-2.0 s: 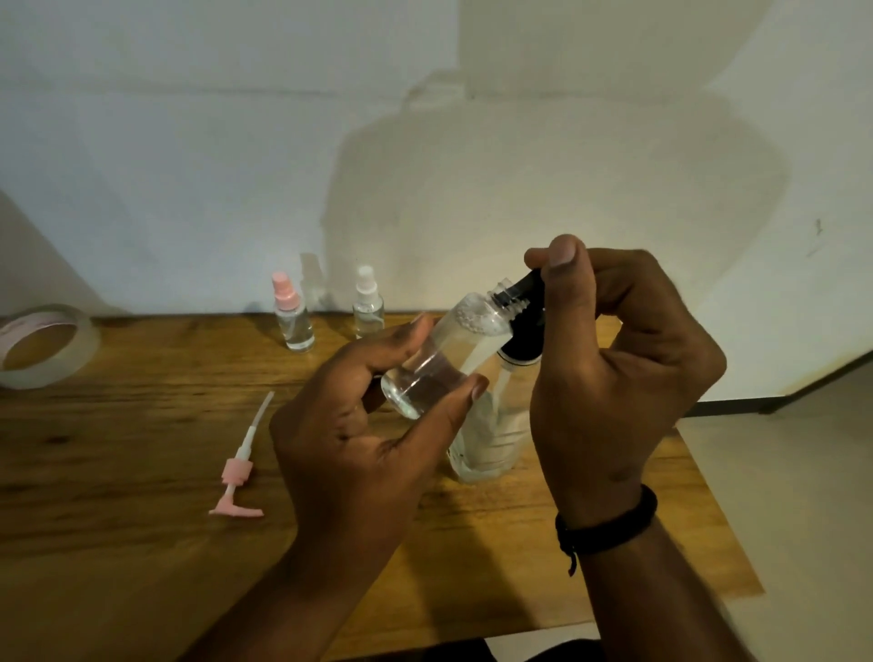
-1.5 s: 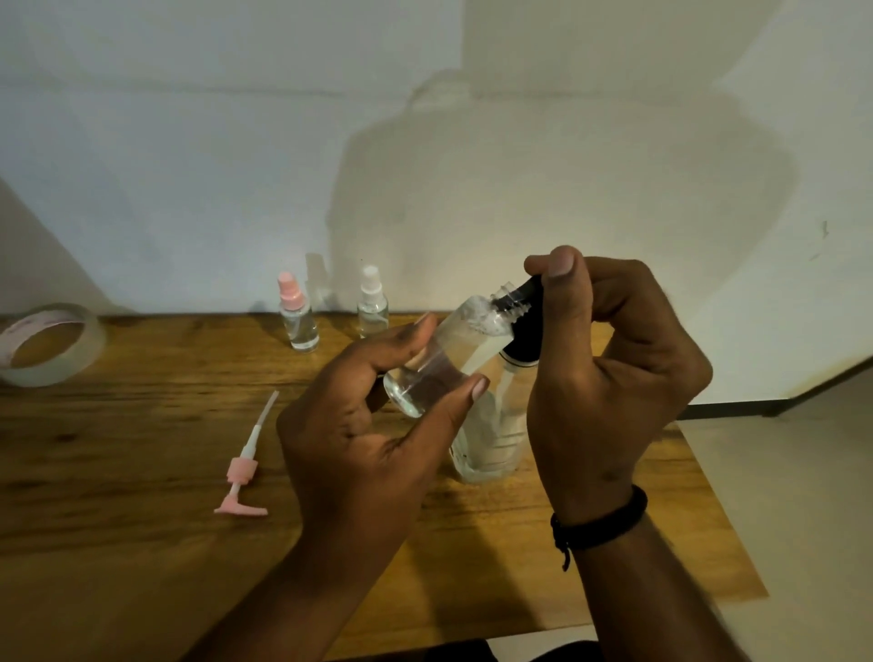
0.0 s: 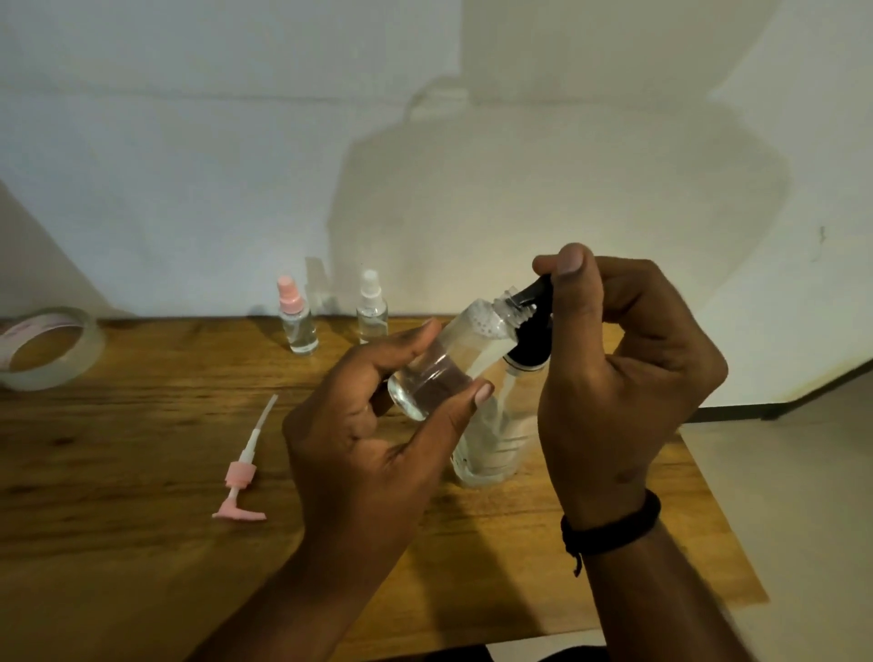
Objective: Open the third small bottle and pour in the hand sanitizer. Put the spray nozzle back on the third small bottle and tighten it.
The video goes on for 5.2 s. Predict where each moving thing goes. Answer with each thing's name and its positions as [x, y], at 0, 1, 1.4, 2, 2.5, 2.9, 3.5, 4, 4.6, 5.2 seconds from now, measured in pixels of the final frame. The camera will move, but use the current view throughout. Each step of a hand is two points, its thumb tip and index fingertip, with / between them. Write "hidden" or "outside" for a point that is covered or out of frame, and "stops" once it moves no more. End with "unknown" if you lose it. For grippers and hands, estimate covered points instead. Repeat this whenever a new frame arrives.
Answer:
small clear bottle: [454, 358] [337, 328] [209, 297] [213, 328] [237, 329] [143, 277] hidden hidden hidden hidden
pink pump nozzle with tube: [240, 474] [240, 474] [240, 474] [233, 482] [245, 493] [249, 386] hidden hidden hidden hidden
left hand: [477, 381]/[426, 324] [363, 353]/[302, 255] [240, 322]/[190, 267] [241, 347]/[197, 315] [264, 348]/[221, 319] [183, 315]/[83, 223] unknown
right hand: [581, 262]/[550, 303] [475, 198]/[485, 238] [311, 323]/[316, 347] [235, 503]/[213, 462] [249, 473]/[252, 449] [275, 402]/[263, 363] unknown

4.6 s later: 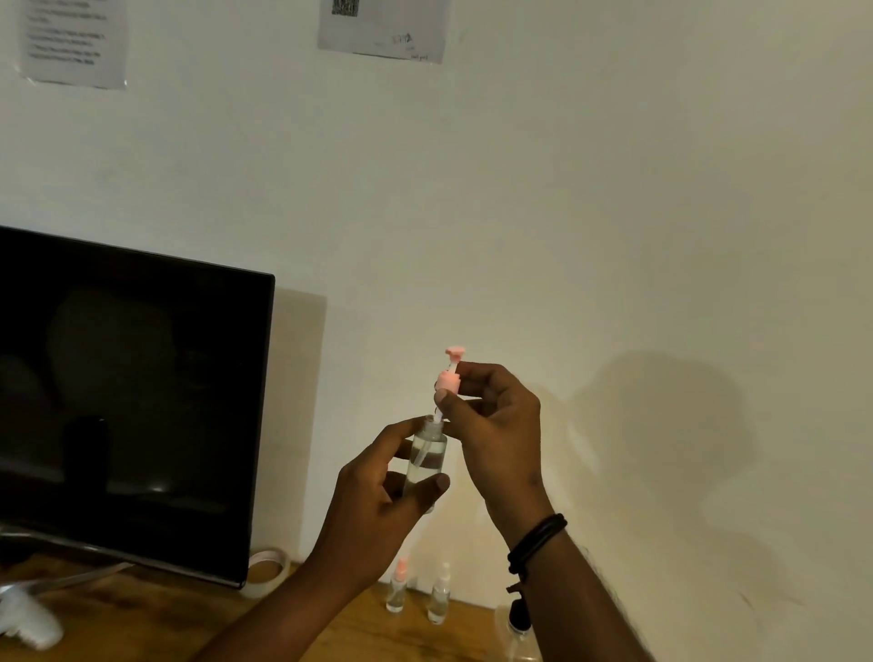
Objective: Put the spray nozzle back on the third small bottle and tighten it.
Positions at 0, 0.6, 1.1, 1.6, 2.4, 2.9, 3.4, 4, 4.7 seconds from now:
small clear bottle: [426, 465] [432, 443] [442, 430] [444, 421] [443, 426] [445, 424] [447, 421] [446, 419] [452, 416]
pink pump nozzle with tube: [447, 385] [441, 389] [453, 381] [457, 370] [459, 377] [461, 377] [463, 374] [464, 371] [469, 368]
left hand: [450, 479]/[430, 424] [455, 459]/[437, 403] [466, 446]/[449, 389] [468, 438]/[451, 378] [466, 439]/[451, 381] [468, 440]/[451, 384] [464, 437]/[455, 383] stops
right hand: [442, 381]/[449, 370] [429, 391]/[440, 376] [443, 374]/[456, 369] [450, 366]/[461, 357] [451, 371]/[462, 364] [456, 369]/[466, 354] [462, 364]/[466, 345] [463, 365]/[470, 344] [463, 364]/[472, 361]

